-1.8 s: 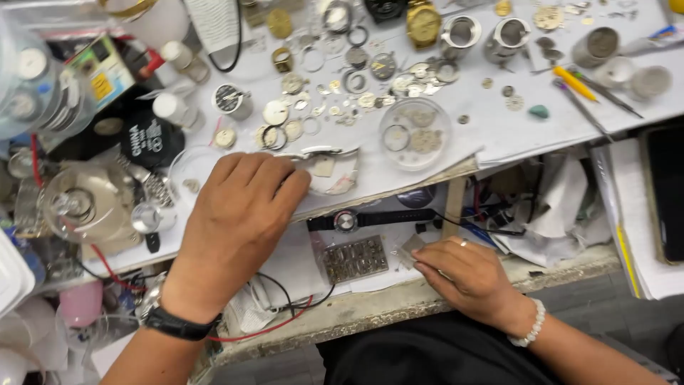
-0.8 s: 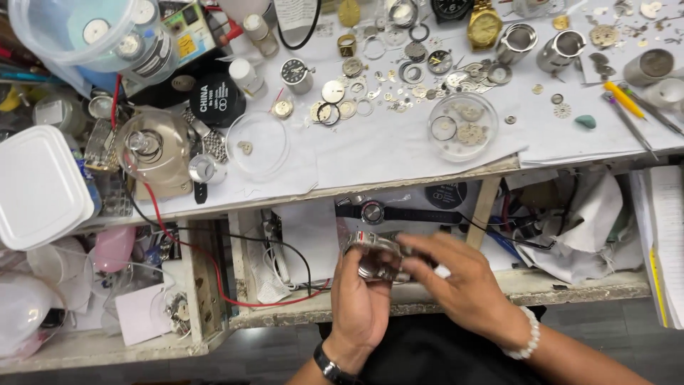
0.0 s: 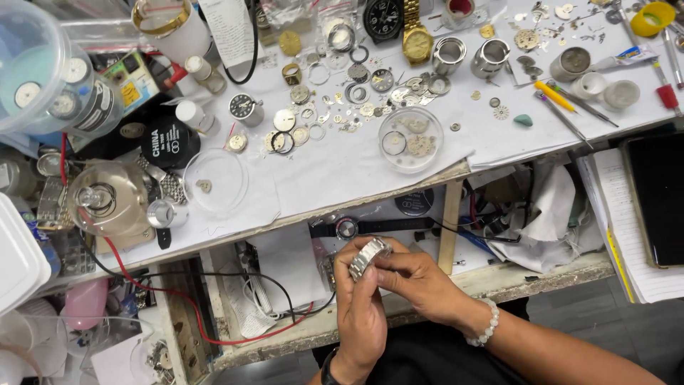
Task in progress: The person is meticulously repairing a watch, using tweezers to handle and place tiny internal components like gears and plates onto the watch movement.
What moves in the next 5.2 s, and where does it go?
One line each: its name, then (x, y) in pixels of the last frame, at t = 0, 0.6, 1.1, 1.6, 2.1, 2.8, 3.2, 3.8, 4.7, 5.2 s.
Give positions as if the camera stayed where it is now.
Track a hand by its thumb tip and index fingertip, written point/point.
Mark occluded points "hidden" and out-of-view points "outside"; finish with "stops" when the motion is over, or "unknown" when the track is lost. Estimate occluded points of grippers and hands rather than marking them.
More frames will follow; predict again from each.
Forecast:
steel bracelet watch: (369, 259) (377, 254) (378, 255) (342, 289) (320, 178) (349, 257) (334, 270) (366, 294) (361, 288) (355, 289)
round steel case back: hidden hidden hidden (469, 226) (484, 130) stops
left hand: (370, 269)/(372, 256) (378, 265)/(380, 243) (383, 261)/(382, 243) (329, 280)/(333, 269) (345, 205)/(338, 188) (310, 263)/(324, 229) (317, 264)/(306, 252) (333, 268)/(345, 292) (336, 255)/(341, 276) (327, 259)/(338, 280)
right hand: (372, 276)/(355, 266) (381, 269)/(371, 261) (381, 271)/(370, 252) (462, 243)/(462, 201) (503, 144)/(522, 114) (372, 266)/(381, 252) (436, 279)/(436, 266) (394, 268)/(400, 283) (377, 278)/(398, 281) (375, 279)/(389, 281)

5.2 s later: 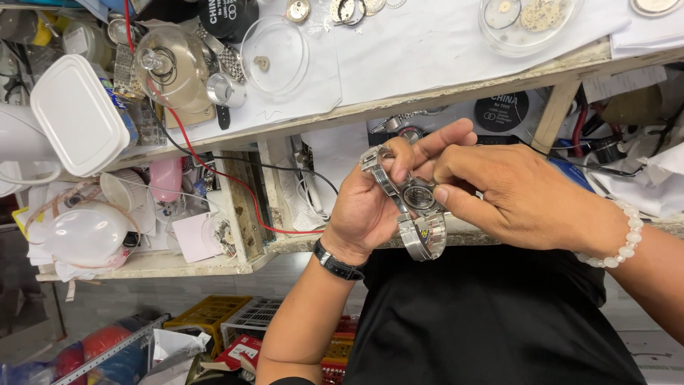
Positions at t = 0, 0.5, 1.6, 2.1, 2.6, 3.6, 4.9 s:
steel bracelet watch: (416, 198) (412, 197) (419, 194) (421, 191) (426, 201) (376, 60) (427, 68)
left hand: (390, 156)/(399, 183) (395, 155)/(394, 181) (403, 148)/(399, 173) (403, 149)/(401, 172) (425, 160)/(460, 165) (401, 99)/(383, 103) (419, 97)/(414, 91)
right hand: (440, 192)/(456, 198) (440, 193)/(445, 190) (440, 174)/(462, 192) (440, 183)/(451, 192) (429, 216)/(410, 211) (368, 59)/(362, 48) outside

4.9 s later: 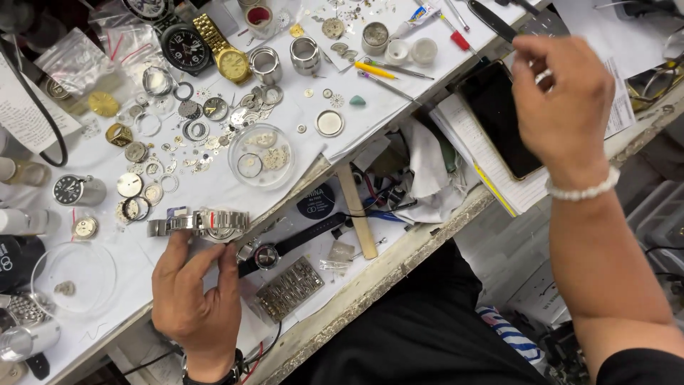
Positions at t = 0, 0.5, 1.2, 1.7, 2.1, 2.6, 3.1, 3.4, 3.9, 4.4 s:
crumpled white cloth: (424, 176) (424, 176) (413, 208) (423, 168) (425, 171) (425, 171) (425, 171) (418, 167) (422, 159) (419, 171)
left hand: (225, 245)/(214, 246) (225, 243)/(214, 247) (223, 248)/(208, 256) (228, 246)/(209, 255) (230, 245)/(211, 251) (229, 245)/(213, 255) (221, 243)/(211, 256) (220, 248)/(208, 259) (226, 245)/(212, 253) (228, 243)/(214, 252)
right hand: (521, 60)/(514, 46) (399, 210)/(382, 200) (400, 194)/(414, 195) (406, 208)/(407, 197) (463, 106)/(457, 82) (383, 218)/(380, 215) (390, 222)/(388, 204) (413, 197)/(413, 193) (405, 200)/(406, 194) (433, 152)/(429, 146)

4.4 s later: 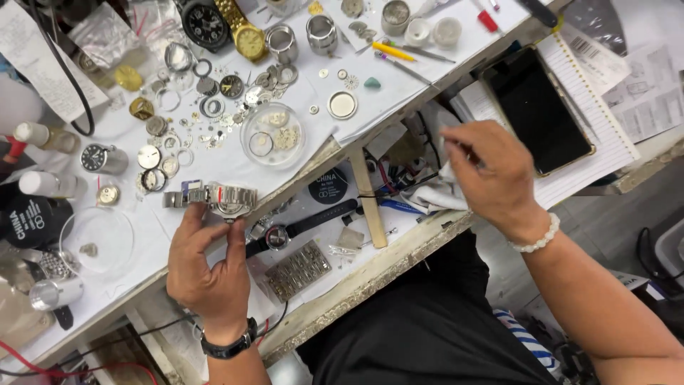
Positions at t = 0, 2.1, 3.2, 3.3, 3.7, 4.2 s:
steel bracelet watch: (226, 199) (209, 206) (216, 203) stops
long steel tweezers: (572, 104) hidden (372, 214) (372, 214) (371, 211) (366, 206)
left hand: (236, 218)/(221, 226) (215, 228)/(209, 230) stops

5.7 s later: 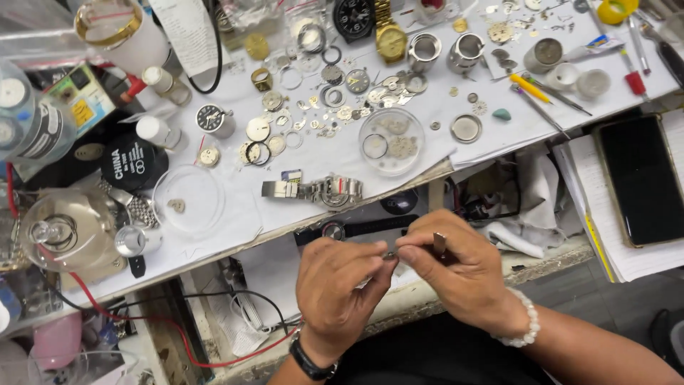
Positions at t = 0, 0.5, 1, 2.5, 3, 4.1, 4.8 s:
steel bracelet watch: (330, 191) (337, 190) (333, 190) (338, 185) (335, 185) (286, 203) (309, 186)
long steel tweezers: (436, 244) (527, 92) (496, 210) (403, 269) (397, 267) (450, 263) (471, 208)
watch crown with stem: (389, 256) (449, 183) (512, 106) stops
left hand: (394, 259)/(374, 260) (322, 196)/(316, 170) (316, 194)/(306, 190) (323, 175)/(310, 178) (321, 176)/(313, 173) (275, 184)/(268, 173) (298, 161)/(286, 156)
right hand: (408, 248)/(404, 240) (523, 96)/(527, 88) (496, 236)/(477, 217) (378, 239)/(358, 236) (371, 237)/(355, 237) (417, 227)/(410, 225) (450, 173)/(437, 171)

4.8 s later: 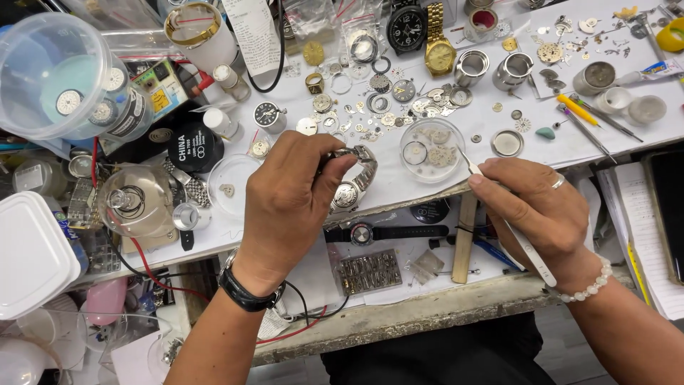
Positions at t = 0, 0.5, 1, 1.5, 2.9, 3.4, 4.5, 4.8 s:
steel bracelet watch: (352, 182) (350, 180) (350, 179) (341, 175) (340, 173) (303, 176) (363, 295) (364, 305)
long steel tweezers: (507, 219) (508, 213) (536, 221) (418, 248) (396, 256) (420, 242) (422, 293) (622, 317)
watch movement with white dial: hidden hidden hidden hidden hidden (347, 196) (370, 184) (370, 184)
left hand: (347, 157)/(336, 152) (347, 158)/(335, 153) (350, 160)/(340, 155) (347, 162)/(332, 160) (338, 156)/(326, 153) (301, 153)/(289, 153) (330, 288)/(330, 268) (349, 300)/(340, 280)
right hand: (488, 183)/(476, 180) (487, 179)/(474, 175) (494, 185)/(498, 173) (388, 229)/(381, 220) (375, 227)/(360, 228) (384, 224)/(381, 213) (391, 330)/(388, 267) (584, 273)/(540, 211)

